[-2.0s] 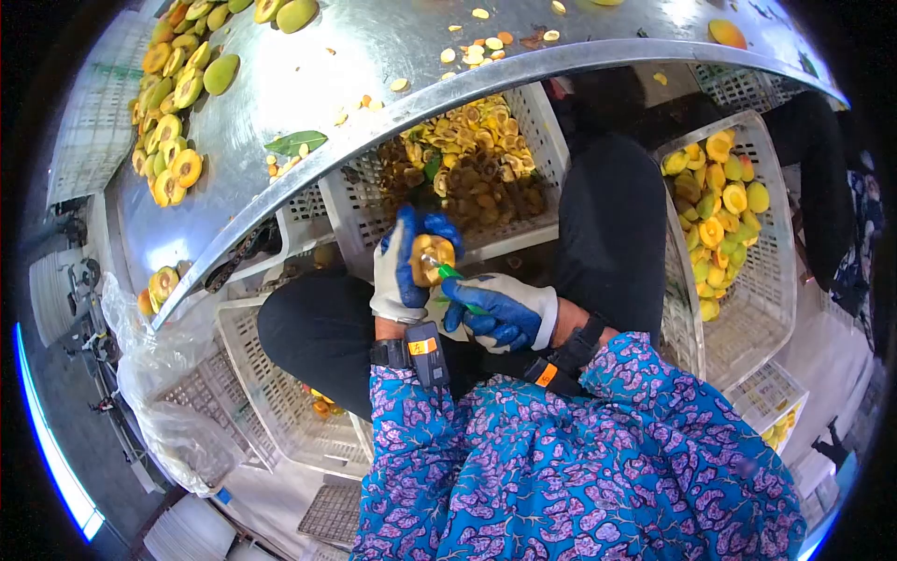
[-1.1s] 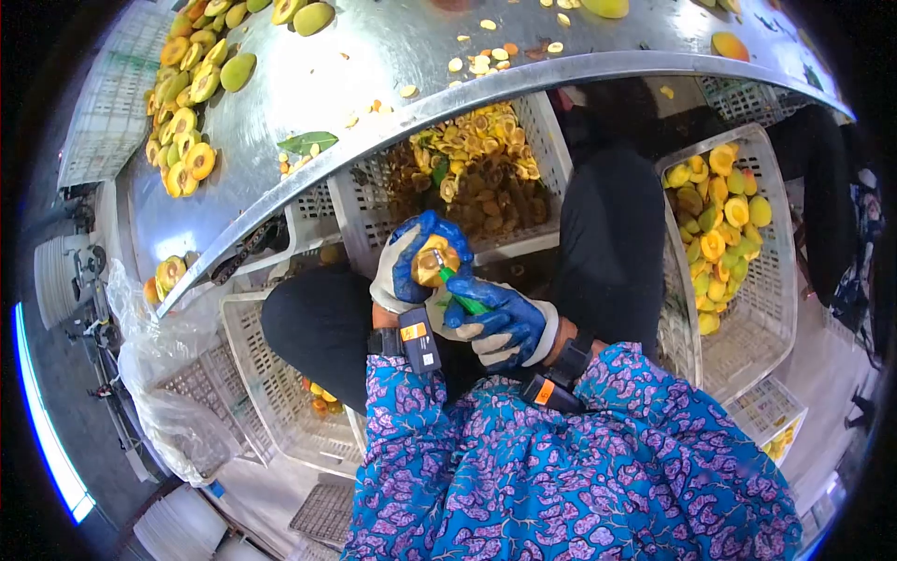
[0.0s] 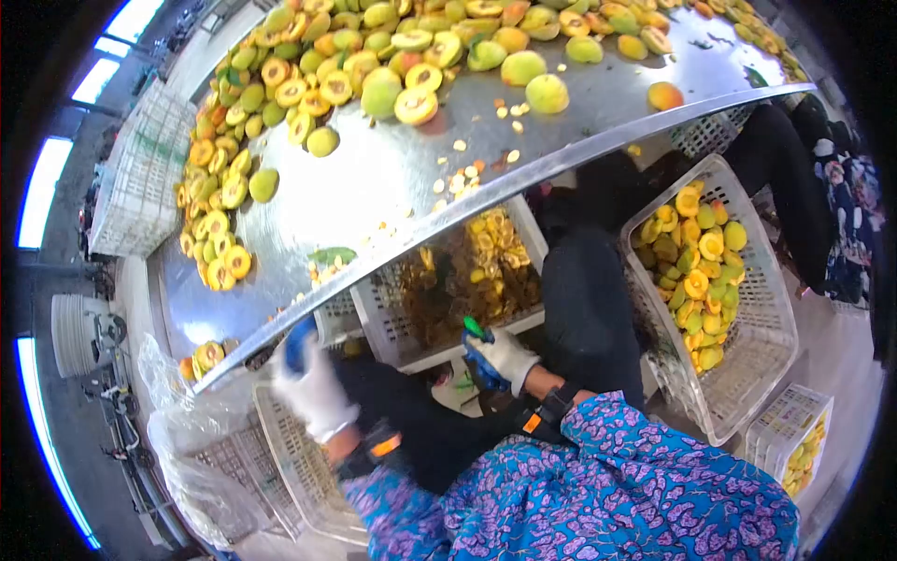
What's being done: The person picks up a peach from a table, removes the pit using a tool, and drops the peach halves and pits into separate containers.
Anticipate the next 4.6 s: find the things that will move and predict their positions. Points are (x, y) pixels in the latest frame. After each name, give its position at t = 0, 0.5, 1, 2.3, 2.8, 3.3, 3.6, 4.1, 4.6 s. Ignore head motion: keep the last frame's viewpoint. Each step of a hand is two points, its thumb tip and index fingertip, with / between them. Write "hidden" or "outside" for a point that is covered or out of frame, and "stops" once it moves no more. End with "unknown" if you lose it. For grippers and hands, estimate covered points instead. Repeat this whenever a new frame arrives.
green-handled pitting tool: (474, 327) (467, 338) (459, 344) (450, 345) (453, 357) (447, 366) (460, 362) (455, 360) hidden
yellow peach half: (416, 105) (416, 105) (426, 133) (432, 336) (436, 341) (432, 346) (447, 342) (449, 339) (454, 347)
left hand: (310, 338)/(298, 333) (339, 178)/(319, 161) (437, 146)/(411, 126) (398, 325)/(425, 309) (406, 323)/(428, 318) (401, 322)/(435, 324) (425, 319)/(440, 323) (432, 314)/(444, 317) (434, 317)/(457, 323)
right hand: (464, 339)/(471, 349) (461, 349)/(468, 364) (455, 359)/(464, 359) (455, 363)/(458, 364) (454, 373)/(458, 375) (461, 356)/(454, 393) (455, 375)/(455, 378) (456, 369)/(452, 383) (471, 416)/(464, 403)

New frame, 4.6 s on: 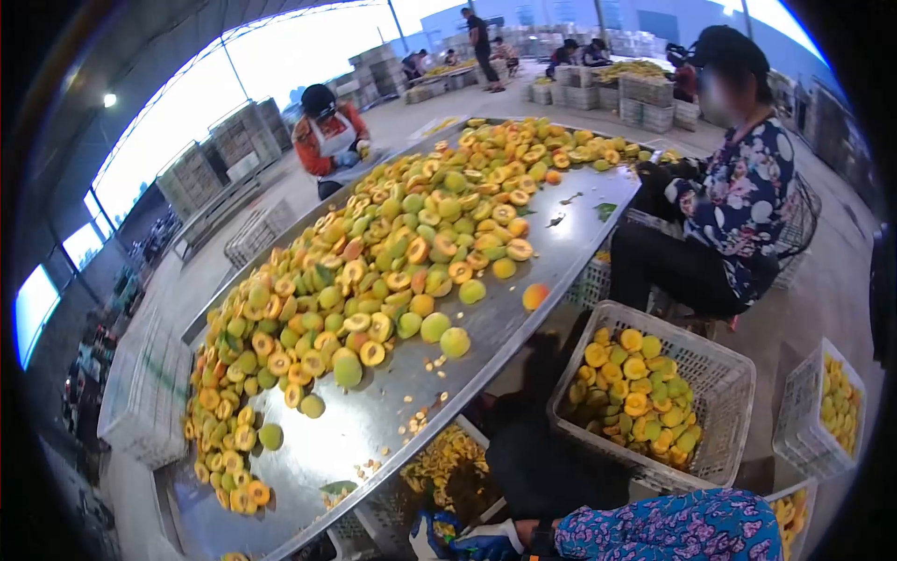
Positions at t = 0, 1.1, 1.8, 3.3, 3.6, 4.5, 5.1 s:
green-handled pitting tool: hidden (459, 513) (465, 534) (444, 532) (457, 541) (449, 524) (434, 529)
orange-yellow peach half: hidden hidden hidden (319, 348) (314, 384) (408, 528) (409, 523)
left hand: (423, 513)/(442, 513) (393, 502)/(392, 504) (277, 487)/(264, 480) (327, 353)/(310, 345) (326, 385)/(309, 374) (382, 529)/(396, 516) (381, 520)/(402, 504)
right hand: outside (457, 525)/(468, 522) (466, 544)/(473, 539) (443, 538)/(456, 540) (456, 546)/(455, 543) (451, 535)/(462, 526) (441, 540)/(449, 528)

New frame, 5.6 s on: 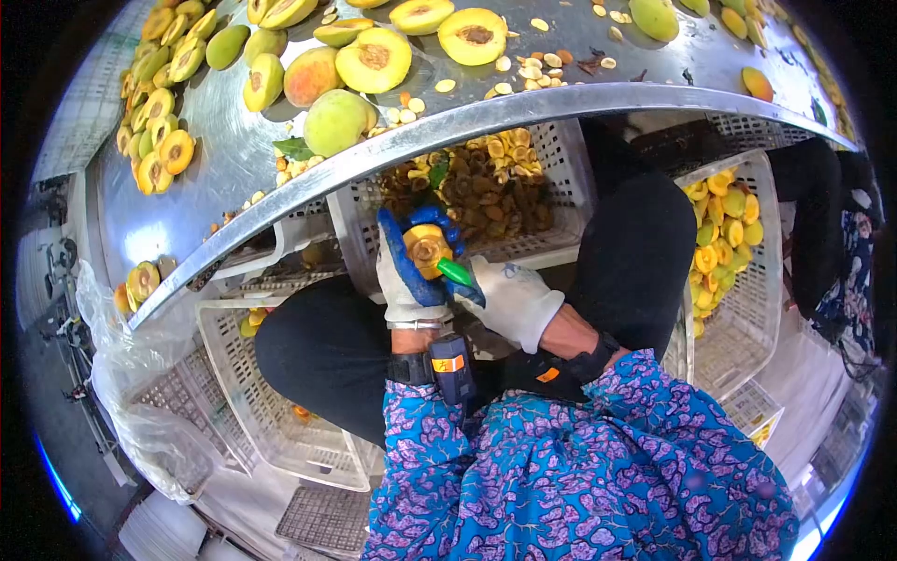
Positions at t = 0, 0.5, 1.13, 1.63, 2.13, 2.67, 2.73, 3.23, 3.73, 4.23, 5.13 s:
green-handled pitting tool: (454, 271) (455, 263) (461, 278) (466, 289) (458, 278) (460, 282) (457, 285) (460, 283) (459, 230) hidden hidden
orange-yellow peach half: (426, 250) (429, 245) (447, 252) (447, 260) (444, 246) (437, 246) (437, 249) (449, 247) (411, 246) (225, 362) hidden
left hand: (383, 220)/(429, 213) (395, 221)/(424, 210) (436, 227)/(442, 219) (418, 220)/(456, 234) (419, 207)/(443, 218) (396, 207)/(434, 212) (399, 212)/(433, 216) (428, 217)/(441, 215) (380, 228)/(387, 215) (212, 354)/(197, 326) (269, 379)/(262, 384)
right hand: (463, 297)/(476, 281) (454, 294)/(460, 301) (462, 292)/(464, 319) (484, 282)/(476, 331) (466, 276)/(462, 309) (479, 275)/(460, 308) (475, 277)/(460, 313) (473, 279)/(478, 309) (470, 241)/(456, 279) (437, 243)/(454, 225) (508, 209)/(514, 203)

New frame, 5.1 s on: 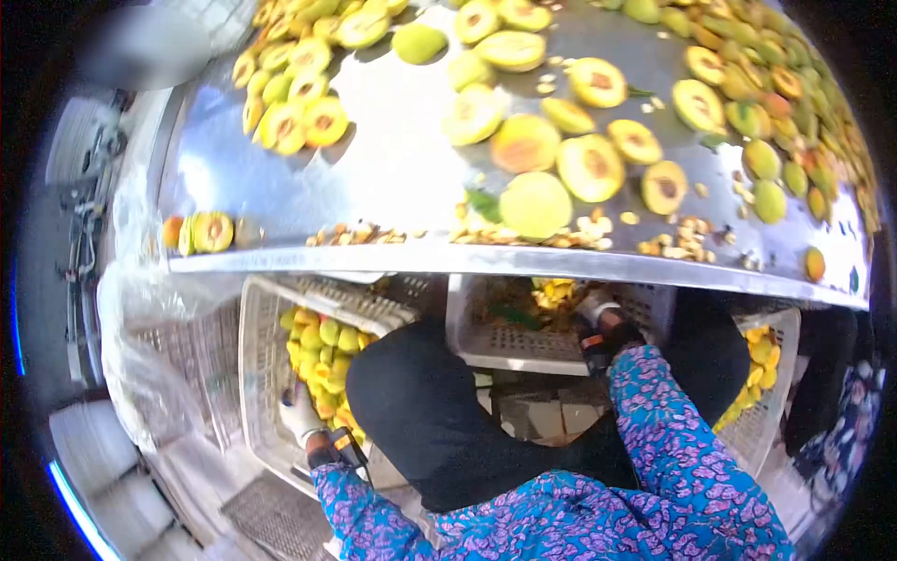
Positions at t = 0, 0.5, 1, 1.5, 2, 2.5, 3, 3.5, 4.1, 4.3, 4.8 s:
wooden-handled pitting tool: hidden hidden (615, 312) (618, 328) (618, 332) (618, 325) (579, 346) (567, 356) (547, 359) (548, 367) (554, 380)
yellow-green peach half: (472, 114) (480, 95) (561, 328) (587, 349) (586, 362) (584, 337) (550, 324) (544, 338) (534, 343) (539, 354) (546, 360)
left hand: (300, 382)/(288, 383) (489, 110)/(467, 68) (567, 330)/(555, 274) (592, 352)/(595, 324) (584, 368)/(587, 332) (559, 324)/(584, 308) (525, 303)/(565, 289) (521, 309)/(562, 308) (531, 313)/(547, 316) (541, 317)/(554, 329) (554, 329)/(560, 339)
right hand: (576, 305)/(582, 301) (566, 307)/(576, 314) (604, 331)/(593, 326) (602, 357)/(587, 340) (600, 369)/(592, 349) (599, 349)/(583, 341) (577, 371)/(580, 353) (568, 378)/(580, 370) (558, 385)/(565, 373) (554, 391)/(558, 378) (544, 400)/(545, 399)

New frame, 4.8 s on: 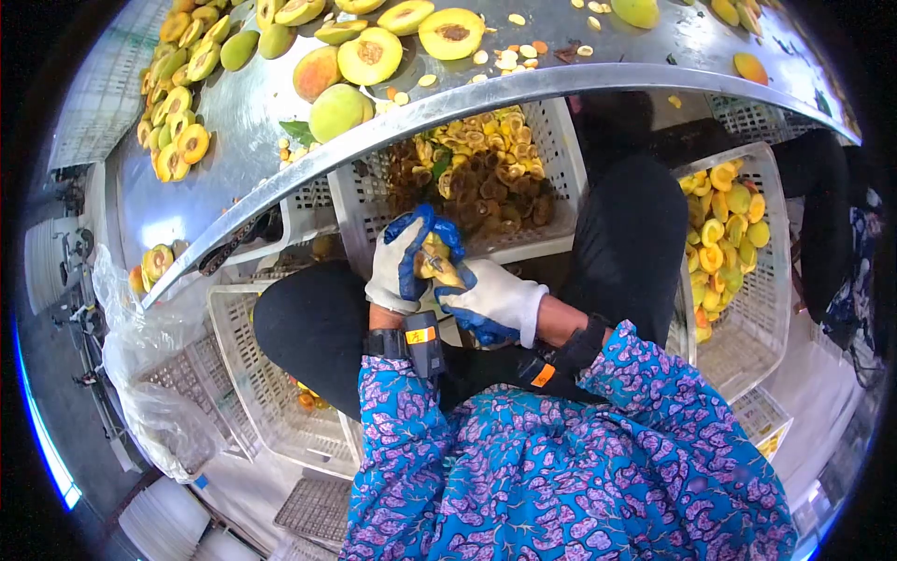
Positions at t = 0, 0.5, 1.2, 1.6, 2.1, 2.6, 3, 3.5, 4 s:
wooden-handled pitting tool: (443, 272) (442, 272) (437, 268) (436, 258) (431, 245) (489, 228) (497, 228) (495, 248) (488, 234)
yellow-green peach half: (432, 255) (431, 256) (428, 247) (434, 240) (412, 226) (319, 288) hidden hidden hidden
large yellow-green peach half: (370, 55) (370, 55) (370, 55) (370, 55) (370, 55) (370, 55) (370, 55) (370, 55) (344, 96)
left hand: (419, 220)/(438, 229) (423, 213)/(444, 227) (414, 207)/(444, 219) (431, 206)/(451, 215) (388, 193)/(429, 200) (259, 268)/(302, 239) (251, 332)/(264, 321) (311, 69)/(280, 35) (349, 77)/(347, 51)
right hand: (435, 295)/(442, 296) (442, 300)/(439, 304) (429, 291)/(434, 299) (445, 278)/(440, 291) (450, 259)/(443, 277) (487, 249)/(512, 240) (503, 250)/(520, 245) (510, 268)/(516, 266) (491, 253)/(508, 249)

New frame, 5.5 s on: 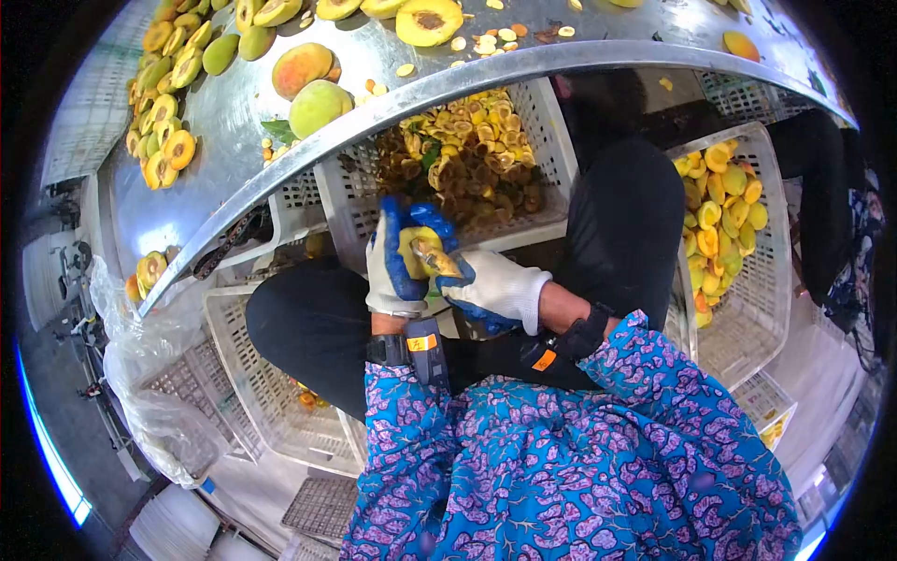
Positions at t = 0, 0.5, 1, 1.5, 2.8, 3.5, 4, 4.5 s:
wooden-handled pitting tool: (439, 262) (436, 262) (421, 271) (464, 233) (459, 206) (423, 255) (422, 267) (435, 211)
red-blushed peach half: (303, 69) (303, 69) (303, 69) (303, 69) (313, 216) (393, 239) (404, 246) (408, 239)
left hand: (400, 214)/(419, 211) (396, 207)/(424, 218) (390, 201)/(423, 211) (423, 198)/(402, 192) (236, 229)/(294, 161) (348, 233)/(378, 201) (377, 225)/(398, 219) (370, 221)/(401, 202)
right hand: (443, 289)/(449, 283) (438, 286)/(439, 299) (436, 284)/(444, 308) (455, 252)/(472, 242) (457, 240)/(463, 235) (428, 283)/(445, 263) (426, 295)/(435, 282) (426, 239)/(436, 236)

